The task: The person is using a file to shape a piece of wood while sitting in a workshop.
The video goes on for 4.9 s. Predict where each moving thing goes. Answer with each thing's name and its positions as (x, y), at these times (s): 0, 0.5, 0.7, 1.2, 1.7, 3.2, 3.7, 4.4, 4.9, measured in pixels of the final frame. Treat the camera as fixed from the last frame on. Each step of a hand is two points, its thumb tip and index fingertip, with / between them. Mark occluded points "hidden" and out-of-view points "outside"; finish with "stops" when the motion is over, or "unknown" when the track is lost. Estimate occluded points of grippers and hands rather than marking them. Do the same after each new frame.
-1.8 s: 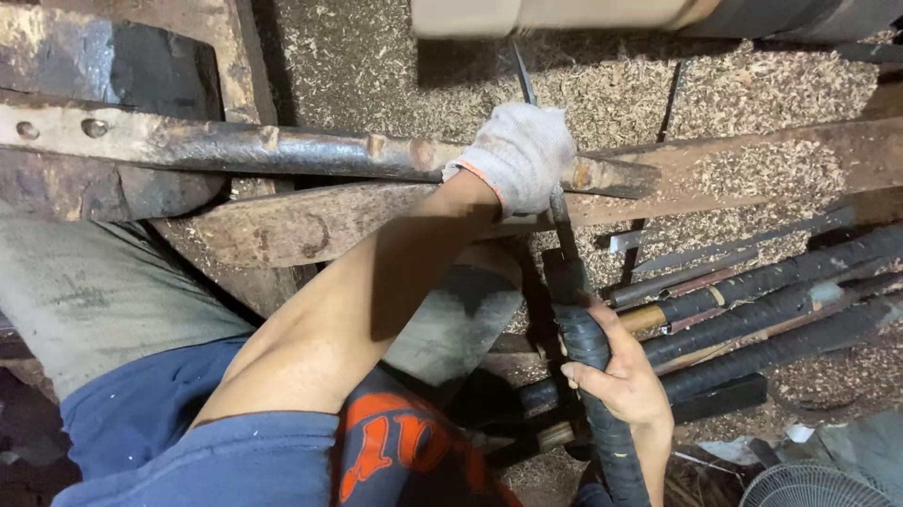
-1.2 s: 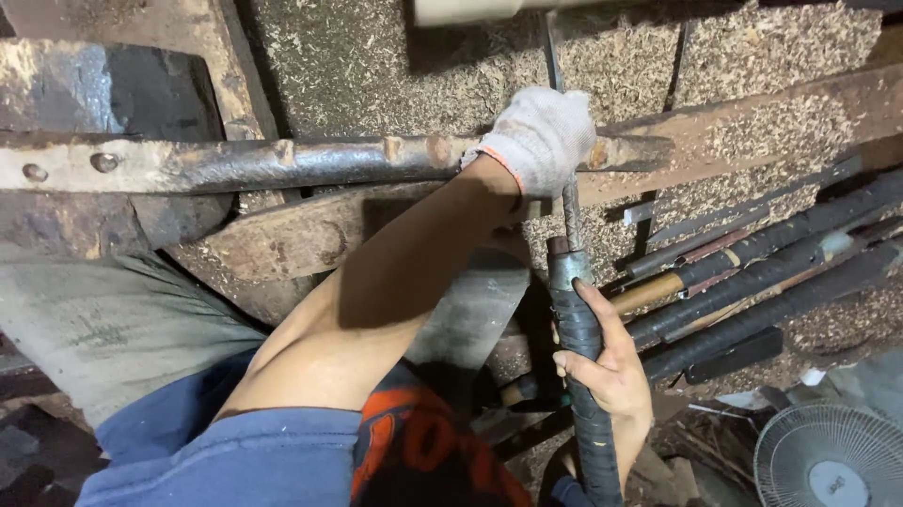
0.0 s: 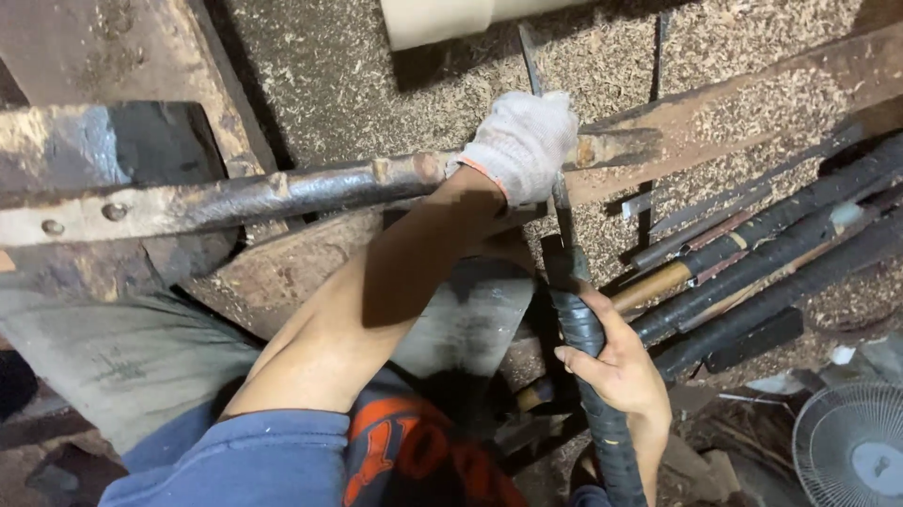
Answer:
long metal turning chisel with black-wrapped handle: (570, 275) (601, 262) (592, 262) (557, 273) (522, 275) (546, 323) (551, 326) (552, 306) (546, 267)
left hand: (540, 155)/(546, 138) (543, 158)/(547, 146) (544, 152)/(546, 140) (559, 133)/(554, 129) (557, 132)/(558, 123) outside outside (482, 169)/(431, 123) (498, 142)/(538, 109)
right hand: (561, 356)/(572, 293) (610, 346)/(607, 281) (600, 348)/(597, 289) (542, 360)/(558, 286) (494, 355)/(520, 296) (527, 418)/(553, 347) (537, 417)/(543, 344) (553, 399)/(564, 330) (565, 372)/(563, 265)

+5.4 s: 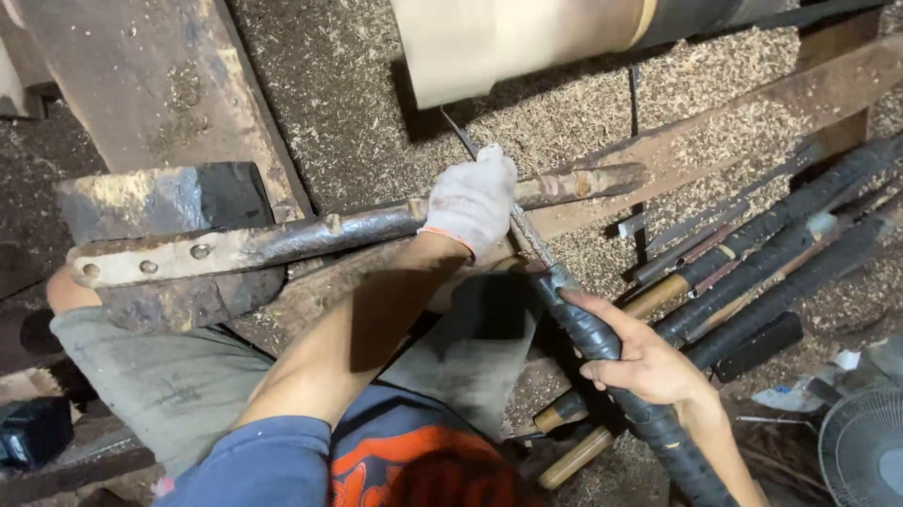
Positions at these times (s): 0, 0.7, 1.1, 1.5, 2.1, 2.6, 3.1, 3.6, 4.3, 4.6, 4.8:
long metal turning chisel with black-wrapped handle: (555, 284) (521, 298) (505, 308) (515, 303) (554, 289) (530, 297) (505, 306) (523, 298) (547, 288) (536, 294) (526, 298)
left hand: (499, 180)/(497, 175) (491, 202)/(495, 177) (490, 186)/(489, 170) (494, 176)/(489, 171) (493, 187)/(491, 176) (494, 181)/(491, 171) (501, 178)/(499, 172) (500, 181)/(499, 174) (500, 182)/(499, 176) (501, 187)/(500, 167) (507, 175)/(504, 167)
right hand: (589, 377)/(567, 297) (521, 390)/(521, 322) (492, 396)/(497, 335) (509, 391)/(505, 333) (577, 377)/(553, 320) (539, 386)/(529, 329) (495, 395)/(497, 337) (525, 385)/(516, 330) (566, 373)/(549, 321) (545, 383)/(533, 328) (528, 390)/(521, 334)

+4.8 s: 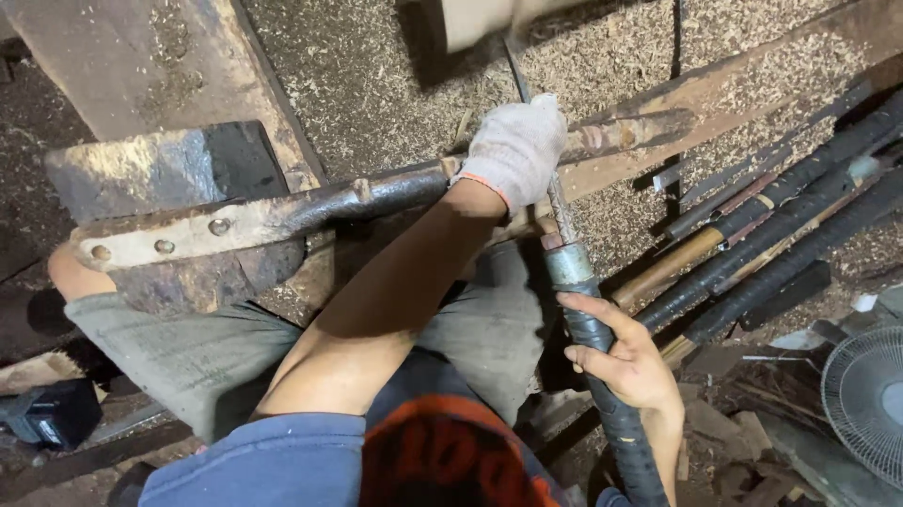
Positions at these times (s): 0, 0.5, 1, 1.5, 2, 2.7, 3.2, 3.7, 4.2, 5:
long metal turning chisel with black-wrapped handle: (570, 265) (549, 273) (557, 272) (598, 255) (594, 258) (566, 275) (550, 284) (588, 267) (608, 256) (585, 269)
left hand: (548, 132)/(544, 122) (551, 115)/(546, 123) (557, 131)/(547, 124) (544, 160)/(544, 142) (547, 168)/(546, 145) (556, 157)/(557, 120) (569, 141)/(563, 136) (551, 166)/(549, 142) (558, 167)/(548, 147) (554, 176)/(552, 136)
right hand: (573, 359)/(564, 303) (533, 364)/(537, 306) (550, 360)/(549, 306) (618, 343)/(598, 291) (607, 347)/(592, 294) (552, 366)/(556, 310) (527, 368)/(538, 314) (595, 362)/(585, 305) (624, 348)/(606, 295) (588, 363)/(582, 308)

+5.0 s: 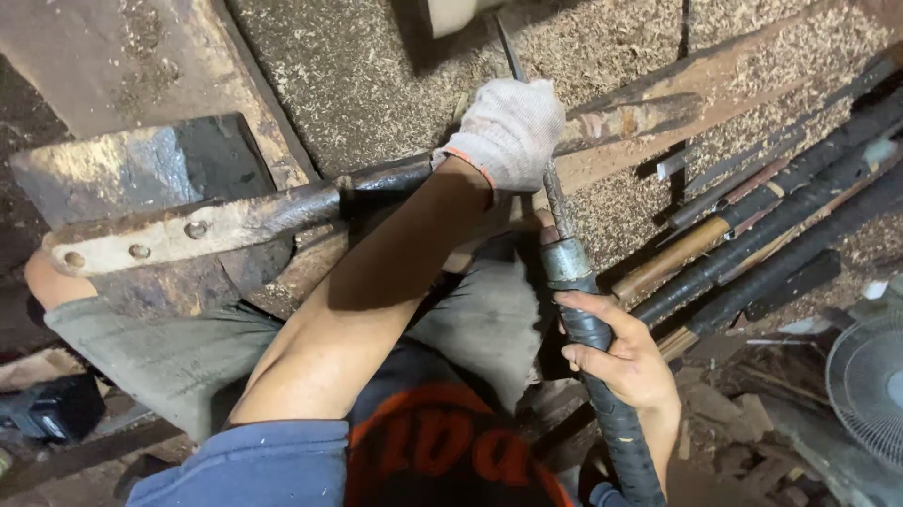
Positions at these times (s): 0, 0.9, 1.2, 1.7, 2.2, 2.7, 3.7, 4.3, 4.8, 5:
long metal turning chisel with black-wrapped handle: (566, 262) (563, 264) (588, 254) (596, 252) (577, 264) (564, 275) (679, 262) (666, 249) (648, 257) (641, 261)
left hand: (534, 164)/(533, 123) (548, 144)/(549, 115) (553, 158)/(548, 128) (558, 152)/(547, 134) (547, 162)/(554, 137) (586, 129)/(585, 114) (643, 127)/(670, 100) (619, 119)/(613, 102) (622, 120)/(616, 109) (623, 121)/(619, 112)
right hand: (568, 358)/(563, 302) (553, 361)/(554, 302) (602, 353)/(588, 296) (611, 354)/(597, 296) (574, 365)/(575, 307) (538, 367)/(552, 313) (667, 342)/(664, 295) (677, 331)/(661, 280) (647, 340)/(642, 290) (636, 342)/(634, 290)

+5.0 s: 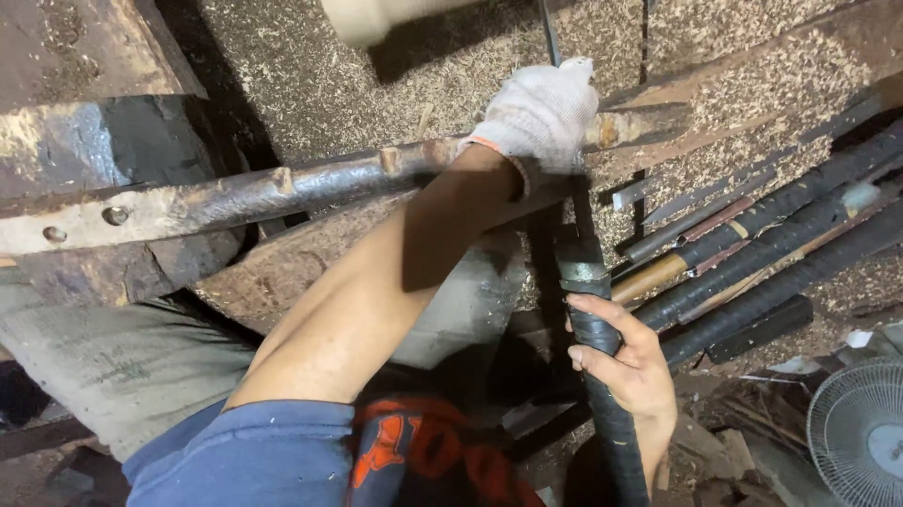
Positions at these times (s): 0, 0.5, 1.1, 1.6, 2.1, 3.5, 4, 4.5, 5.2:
long metal turning chisel with black-wrapped handle: (583, 270) (565, 268) (581, 273) (560, 266) (561, 312) (522, 258) (543, 251) (517, 262) (519, 257)
left hand: (569, 122)/(566, 112) (585, 110)/(586, 99) (564, 139)/(577, 109) (571, 130)/(581, 111) (517, 153)/(583, 77) (491, 166)/(493, 139) (504, 166)/(494, 143) (491, 161)/(493, 143) (484, 160)/(482, 141)
right hand: (574, 358)/(574, 302) (543, 355)/(551, 304) (566, 355)/(567, 300) (534, 346)/(544, 298) (537, 404)/(558, 342) (524, 357)/(539, 257) (564, 352)/(560, 255) (520, 366)/(533, 271) (532, 358)/(531, 265)

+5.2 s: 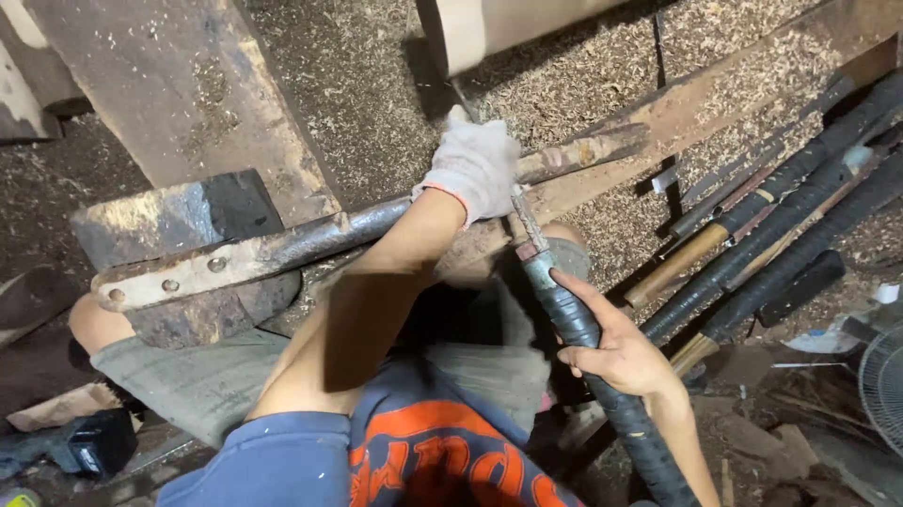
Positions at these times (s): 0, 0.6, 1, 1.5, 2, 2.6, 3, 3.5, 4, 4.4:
long metal turning chisel with black-wrapped handle: (542, 270) (526, 270) (518, 274) (535, 270) (554, 260) (541, 268) (529, 277) (537, 273) (552, 266) (540, 269)
right hand: (565, 363)/(553, 277) (543, 360)/(537, 278) (524, 367)/(529, 282) (549, 361)/(544, 275) (587, 349)/(566, 263) (555, 362)/(555, 276) (528, 369)/(541, 286) (549, 364)/(548, 280) (579, 352)/(563, 270) (559, 359)/(554, 278)

